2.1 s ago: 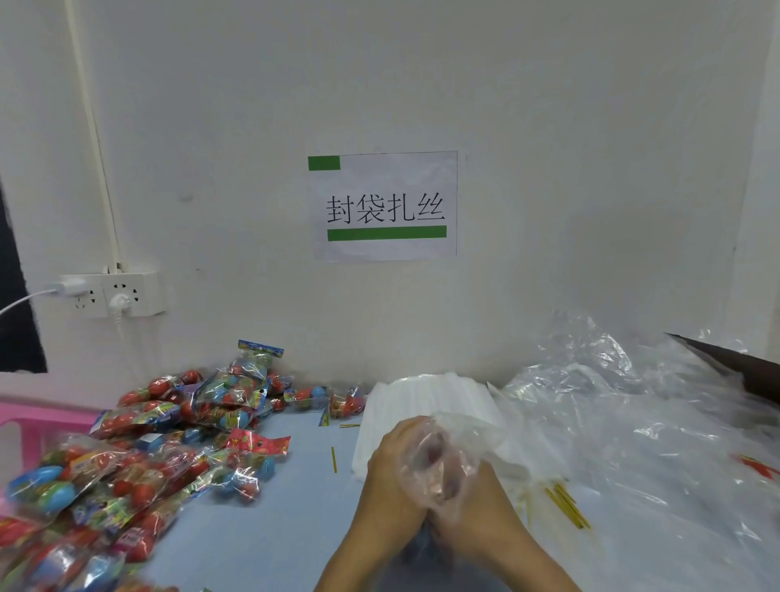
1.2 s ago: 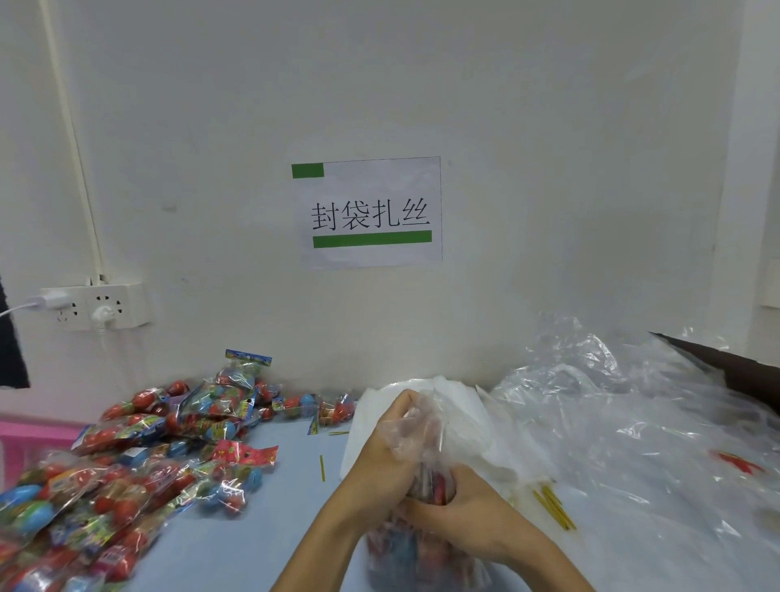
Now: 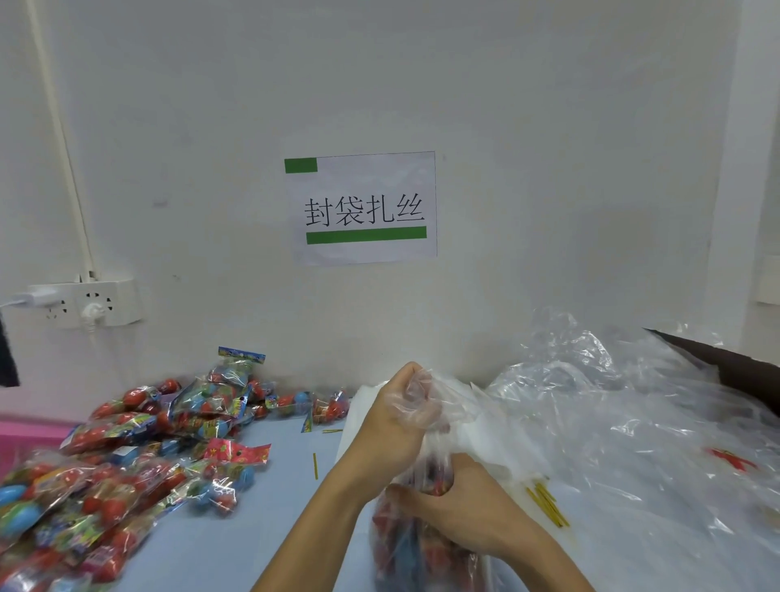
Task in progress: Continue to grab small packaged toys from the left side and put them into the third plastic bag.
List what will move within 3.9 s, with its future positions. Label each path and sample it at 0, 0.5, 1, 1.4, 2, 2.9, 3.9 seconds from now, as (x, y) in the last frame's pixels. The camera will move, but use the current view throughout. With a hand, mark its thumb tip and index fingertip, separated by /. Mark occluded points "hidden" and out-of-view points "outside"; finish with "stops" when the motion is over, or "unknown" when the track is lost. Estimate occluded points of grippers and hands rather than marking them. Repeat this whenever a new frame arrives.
clear plastic bag of toys: (429, 513) (428, 519) (433, 515) (438, 491) (426, 508) (426, 493) (420, 465)
left hand: (441, 400)/(432, 403) (445, 404)/(437, 405) (439, 441)/(428, 398) (397, 432)/(383, 423) (437, 460)/(447, 471) (391, 434)/(428, 447) (415, 468)/(419, 448)
right hand: (385, 487)/(416, 484) (405, 482)/(408, 496) (425, 469)/(405, 479) (449, 456)/(430, 455) (450, 459)/(451, 469) (458, 409)/(433, 449) (456, 415)/(423, 441)

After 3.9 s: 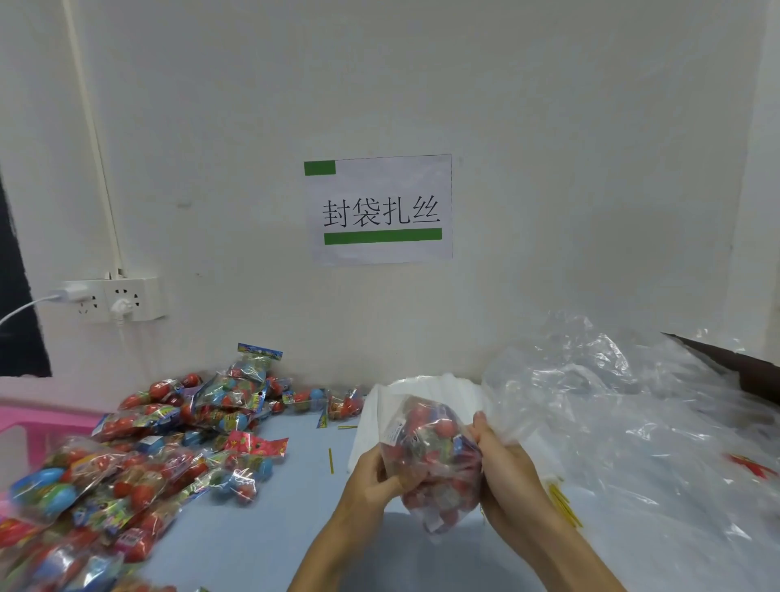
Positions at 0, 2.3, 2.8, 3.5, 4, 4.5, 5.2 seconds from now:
clear plastic bag of toys: (435, 461) (427, 485) (455, 471) (444, 476) (436, 469) (448, 482) (418, 501)
left hand: (431, 463)/(433, 445) (390, 422)/(433, 442) (463, 529)/(444, 430) (428, 490)/(431, 460) (425, 461)/(420, 455) (402, 446)/(381, 412) (410, 433)/(411, 428)
right hand: (471, 413)/(438, 438) (451, 418)/(431, 440) (493, 429)/(469, 446) (468, 421)/(447, 437) (473, 429)/(455, 425) (484, 452)/(467, 452) (418, 466)/(418, 454)

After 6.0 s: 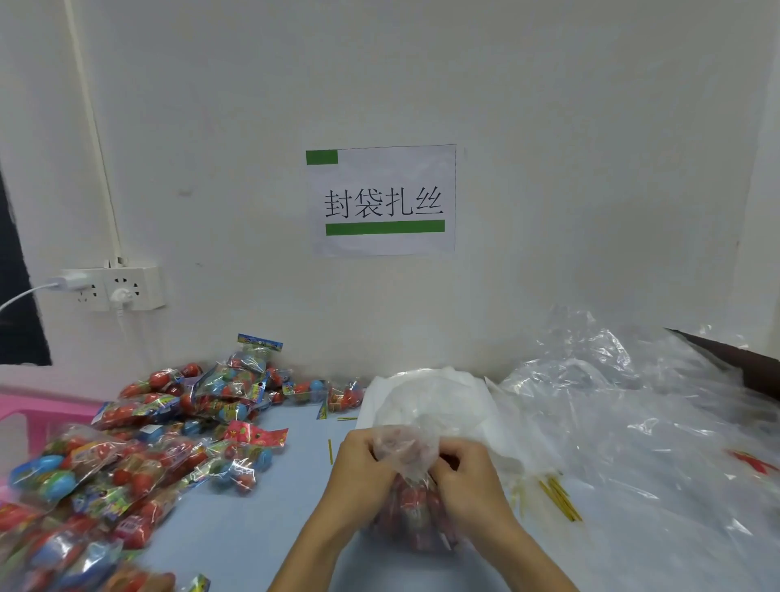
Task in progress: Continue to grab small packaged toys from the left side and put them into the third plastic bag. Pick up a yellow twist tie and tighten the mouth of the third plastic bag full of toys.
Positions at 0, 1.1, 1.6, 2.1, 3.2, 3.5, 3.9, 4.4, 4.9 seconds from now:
yellow twist tie: hidden (468, 468) (413, 448) (409, 450) stops
left hand: (424, 431)/(431, 437) (403, 426)/(407, 423) (420, 436)/(419, 427) (411, 428)/(417, 423) (416, 427)/(423, 423) (409, 424)/(420, 425) (405, 427)/(411, 430) (412, 433)/(418, 435) (411, 432)/(417, 434)
right hand: (419, 454)/(406, 468) (470, 468)/(471, 475) (416, 448)/(433, 467) (407, 443)/(405, 458) (406, 443)/(408, 465) (410, 449)/(402, 460) (419, 448)/(403, 456) (413, 449)/(406, 455) (405, 452)/(404, 456)

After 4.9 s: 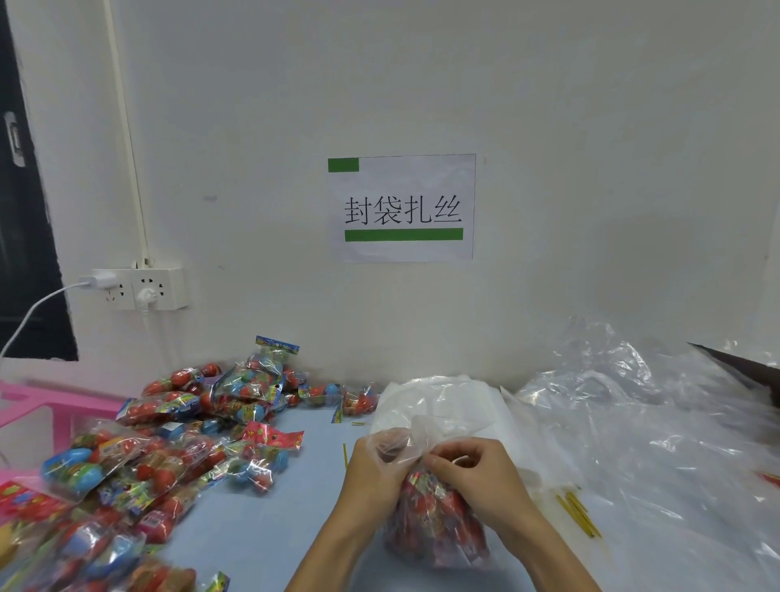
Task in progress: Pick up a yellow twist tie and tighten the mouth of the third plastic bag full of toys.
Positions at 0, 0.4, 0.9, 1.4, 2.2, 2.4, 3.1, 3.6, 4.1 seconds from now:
yellow twist tie: (423, 456) (424, 457) (419, 453) (432, 450) (433, 447) (435, 448) (436, 451) (429, 457) (438, 464)
left hand: (428, 439)/(435, 441) (430, 444)/(439, 438) (422, 442)/(439, 450) (431, 461)/(425, 437) (429, 443)/(436, 448) (431, 444)/(437, 443) (421, 453)/(441, 457) (423, 455)/(439, 453) (417, 457)/(442, 465)
right hand: (422, 458)/(422, 463) (419, 462)/(416, 457) (425, 459)/(417, 462) (440, 454)/(435, 469) (433, 449)/(431, 453) (432, 449)/(433, 453) (439, 461)/(437, 472) (434, 459)/(429, 463) (436, 461)/(427, 467)

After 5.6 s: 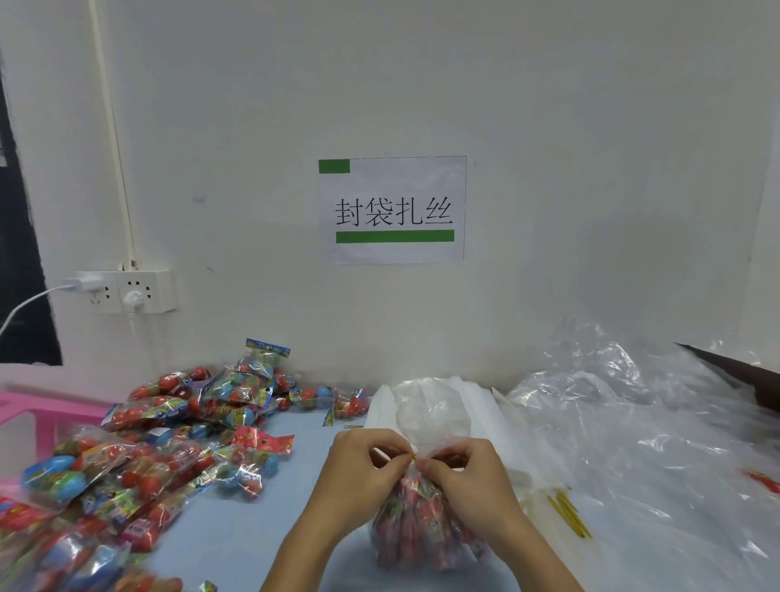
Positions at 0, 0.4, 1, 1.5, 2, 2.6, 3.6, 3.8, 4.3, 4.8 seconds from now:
clear plastic bag of toys: (419, 513) (420, 513) (423, 512) (423, 517) (422, 513) (434, 510) (411, 443) (437, 450) (567, 365) outside
left hand: (408, 453)/(419, 455) (413, 450)/(421, 446) (418, 454)/(430, 450) (412, 465)/(423, 460) (412, 451)/(420, 446) (431, 460)/(439, 461) (405, 429)/(389, 429) (420, 435)/(415, 428) (394, 452)/(410, 465) (402, 461)/(415, 470)
right hand: (418, 463)/(413, 467) (418, 462)/(416, 471) (424, 460)/(415, 464) (422, 457)/(426, 476) (418, 453)/(418, 466) (434, 456)/(428, 459) (435, 437)/(427, 448) (440, 439)/(433, 438) (584, 355)/(574, 359) (686, 317)/(677, 306)

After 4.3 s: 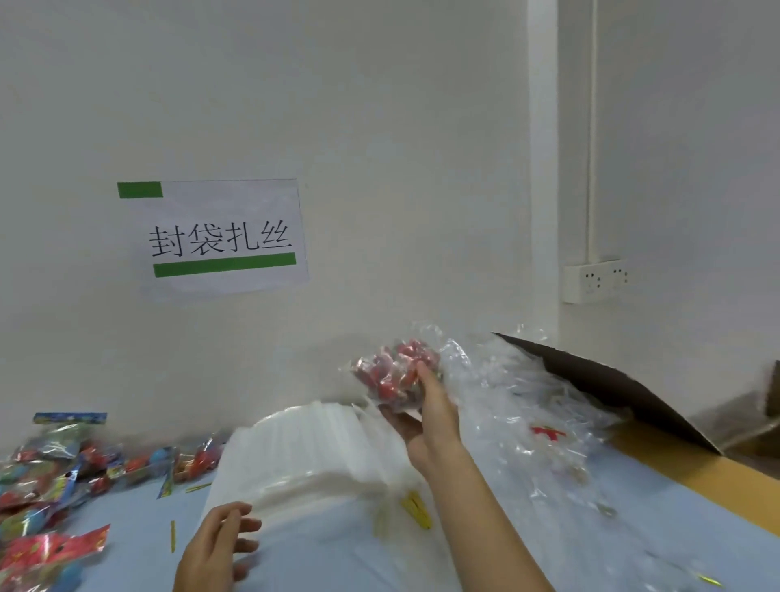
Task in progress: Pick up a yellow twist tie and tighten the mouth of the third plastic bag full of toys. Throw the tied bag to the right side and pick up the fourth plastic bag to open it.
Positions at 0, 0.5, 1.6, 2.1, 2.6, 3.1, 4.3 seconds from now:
clear plastic bag of toys: (397, 372) (595, 332) hidden hidden hidden hidden hidden
heap of crumpled clear plastic: (500, 433) (500, 433) (478, 422) (472, 374) (473, 397) stops
empty clear plastic bag: (417, 549) (417, 549) (417, 549) (417, 549) (427, 558) (432, 552) (331, 530)
left hand: (236, 508)/(256, 516) (248, 514)/(263, 519) (265, 531)/(277, 534) (269, 532)/(281, 535) (271, 533)/(283, 537) (273, 534)/(284, 537) (354, 552)/(335, 492)
right hand: (409, 361)/(404, 365) (480, 314)/(476, 305) (492, 407)/(476, 377) (431, 374)/(437, 327) (416, 569)/(440, 525) (450, 498)/(446, 506) (331, 493)/(319, 479)

